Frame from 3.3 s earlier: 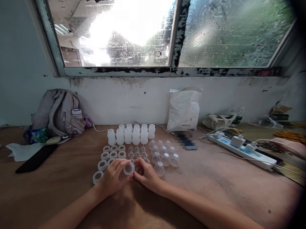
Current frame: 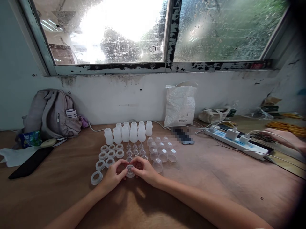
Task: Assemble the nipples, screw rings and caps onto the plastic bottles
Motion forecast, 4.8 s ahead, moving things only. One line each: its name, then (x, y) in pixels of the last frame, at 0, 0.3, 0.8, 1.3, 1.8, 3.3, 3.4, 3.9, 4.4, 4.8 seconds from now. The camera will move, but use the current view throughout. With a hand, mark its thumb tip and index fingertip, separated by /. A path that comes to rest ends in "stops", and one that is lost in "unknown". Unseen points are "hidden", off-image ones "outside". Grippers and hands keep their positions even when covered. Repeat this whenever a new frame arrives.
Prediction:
white plastic screw ring: (130, 171) (129, 171) (129, 170) (129, 172) (128, 170) (130, 173) (130, 173) (130, 171) (130, 171) (125, 175)
left hand: (129, 168)/(130, 165) (128, 169)/(130, 164) (126, 171)/(129, 165) (128, 173)/(130, 168) (128, 172)/(130, 167) (129, 172)/(128, 173) (130, 173)/(128, 174) (127, 174)/(129, 171) (127, 174)/(128, 172) (124, 173)/(123, 172)
right hand: (130, 169)/(130, 165) (130, 170)/(130, 165) (131, 171)/(130, 168) (131, 174)/(132, 171) (134, 173)/(130, 168) (133, 174)/(132, 172) (134, 175)/(132, 173) (135, 175)/(132, 169) (134, 175)/(132, 165) (134, 183)/(129, 174)

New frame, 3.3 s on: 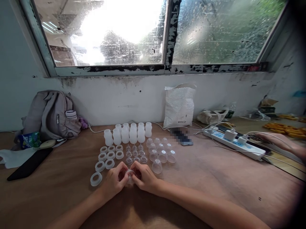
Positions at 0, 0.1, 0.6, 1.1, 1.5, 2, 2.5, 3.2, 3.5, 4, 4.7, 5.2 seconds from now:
left hand: (129, 173)/(128, 174) (129, 174)/(128, 175) (127, 175)/(129, 172) (127, 175)/(127, 173) (124, 174)/(123, 173) (123, 172)/(123, 171) (122, 171)/(122, 172) (125, 176)/(129, 171) (126, 182)/(131, 170) (129, 175)/(129, 172) (129, 179)/(130, 173) (129, 179)/(130, 173)
right hand: (132, 175)/(132, 173) (133, 176)/(132, 174) (134, 176)/(131, 170) (133, 176)/(132, 166) (133, 183)/(128, 174) (132, 175)/(130, 168) (130, 172)/(129, 163) (135, 166)/(132, 164) (134, 167)/(133, 163) (133, 168)/(131, 166) (148, 133)/(150, 128) (147, 134)/(150, 128)

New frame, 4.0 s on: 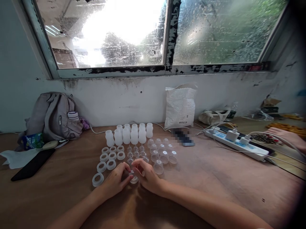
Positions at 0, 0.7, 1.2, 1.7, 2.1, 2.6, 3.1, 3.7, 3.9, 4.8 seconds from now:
white plastic screw ring: (134, 179) (130, 178) (130, 177) (130, 176) (126, 149) (139, 164) (140, 165) (140, 167) (141, 163) (140, 160)
clear silicone nipple: (134, 175) (130, 175) (130, 175) (130, 174) (125, 147) (139, 162) (140, 163) (140, 164) (141, 160) (141, 156)
frosted plastic bottle: (149, 131) (149, 131) (148, 128) (153, 124) (141, 153) (141, 171) (142, 173) (143, 179) (143, 177) (137, 180)
left hand: (131, 176)/(130, 173) (131, 179)/(131, 174) (131, 180)/(131, 174) (131, 178)/(133, 171) (128, 150)/(129, 145) (139, 168)/(141, 159) (138, 169)/(138, 159) (138, 171)/(142, 161) (148, 185)/(148, 168) (141, 181)/(143, 175)
right hand: (135, 169)/(133, 167) (149, 134)/(151, 129) (148, 135)/(151, 129) (150, 125)/(153, 122) (138, 161)/(139, 151) (138, 184)/(135, 169) (137, 185)/(133, 169) (144, 168)/(138, 161) (143, 166)/(140, 159) (145, 164)/(137, 155)

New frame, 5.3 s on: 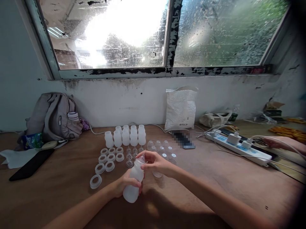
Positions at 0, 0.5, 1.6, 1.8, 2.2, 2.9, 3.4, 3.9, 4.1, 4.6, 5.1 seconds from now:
white plastic screw ring: (139, 163) (140, 166) (141, 168) (140, 167) (141, 167) (143, 162) (142, 152) (139, 153) (139, 154) (139, 160) (136, 159)
clear silicone nipple: (141, 159) (143, 161) (144, 163) (143, 162) (143, 162) (145, 156) (143, 147) (140, 149) (140, 150) (139, 154) (136, 153)
frosted plastic bottle: (133, 184) (133, 186) (134, 187) (133, 186) (134, 187) (138, 190) (139, 176) (138, 169) (137, 167) (139, 178) (137, 178)
left hand: (139, 186)/(143, 178) (138, 189)/(143, 181) (140, 189)/(143, 182) (139, 187)/(143, 181) (140, 188)/(144, 183) (140, 185)/(153, 184) (143, 174)/(149, 172) (146, 172)/(145, 166) (144, 167)/(140, 157) (148, 177)/(145, 167) (141, 174)/(141, 164)
right hand: (142, 168)/(137, 159) (143, 171)/(139, 163) (144, 175)/(136, 162) (144, 174)/(137, 163) (140, 169)/(137, 165) (140, 171)/(130, 169) (136, 156)/(128, 149) (130, 155)/(133, 154) (130, 155)/(132, 153) (142, 151)/(139, 151) (158, 171)/(153, 165)

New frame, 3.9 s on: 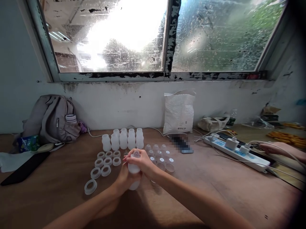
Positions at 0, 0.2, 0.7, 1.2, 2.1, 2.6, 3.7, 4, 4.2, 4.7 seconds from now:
white plastic screw ring: (135, 158) (135, 159) (135, 165) (133, 164) (144, 170) (143, 172) (152, 197) (155, 203) (156, 203) (153, 195)
clear silicone nipple: (136, 154) (136, 155) (135, 159) (133, 158) (148, 166) (148, 170) (158, 198) (161, 204) (161, 203) (159, 196)
frosted plastic bottle: (134, 174) (133, 172) (135, 184) (132, 184) (133, 181) (130, 179) (137, 196) (139, 201) (140, 201) (138, 195)
clear dome cap: (154, 179) (154, 179) (154, 179) (154, 175) (153, 160) (149, 170) (159, 198) (162, 205) (162, 204) (160, 196)
left hand: (142, 178)/(141, 172) (140, 173)/(136, 161) (144, 183)/(141, 173) (137, 180)/(137, 169) (137, 176)/(138, 171) (136, 178)/(132, 172) (142, 199)/(136, 191) (145, 204)/(138, 195) (146, 203)/(139, 193) (143, 194)/(138, 187)
right hand: (126, 160)/(129, 159) (126, 160)/(128, 158) (138, 156)/(135, 155) (155, 177)/(150, 171) (158, 156)/(156, 154) (153, 167)/(153, 166) (148, 181)/(148, 187) (151, 189)/(154, 193) (151, 187)/(155, 191) (149, 182)/(152, 185)

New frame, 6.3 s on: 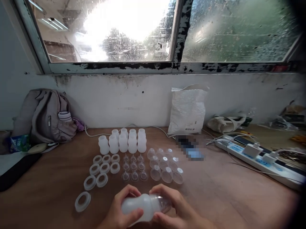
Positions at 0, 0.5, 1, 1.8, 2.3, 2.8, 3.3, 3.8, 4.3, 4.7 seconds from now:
white plastic screw ring: (155, 204) (154, 205) (162, 196) (152, 131) (150, 130) (149, 133) stops
clear silicone nipple: (162, 204) (162, 207) (167, 195) (152, 127) (150, 126) (149, 129) stops
frosted plastic bottle: (137, 209) (137, 216) (146, 212) (152, 138) (149, 137) (148, 141) stops
clear dome cap: (164, 204) (163, 207) (168, 194) (152, 127) (150, 127) (149, 130) stops
white plastic screw ring: (83, 202) (83, 202) (83, 202) (83, 202) (83, 202) (83, 202) (82, 200) (97, 201) (113, 202) (134, 185)
clear silicone nipple: (126, 176) (126, 176) (126, 176) (126, 176) (126, 176) (126, 176) (122, 179) (139, 190) (139, 186) (143, 180)
left hand: (142, 211)/(139, 198) outside/(141, 202) outside/(144, 197) (137, 226)/(147, 227) (137, 226)/(147, 225) (105, 222)/(116, 220) (82, 209)/(83, 195) (107, 204)/(111, 198) (115, 217)/(119, 197) (132, 185)/(136, 182)
right hand: (156, 213)/(152, 194) (155, 212)/(155, 190) (152, 227)/(148, 198) (150, 138)/(152, 133) (147, 135)/(147, 134) (154, 156)/(152, 156) (122, 187)/(120, 180) (138, 199)/(136, 191) (136, 198)/(138, 184) (145, 191)/(145, 171)

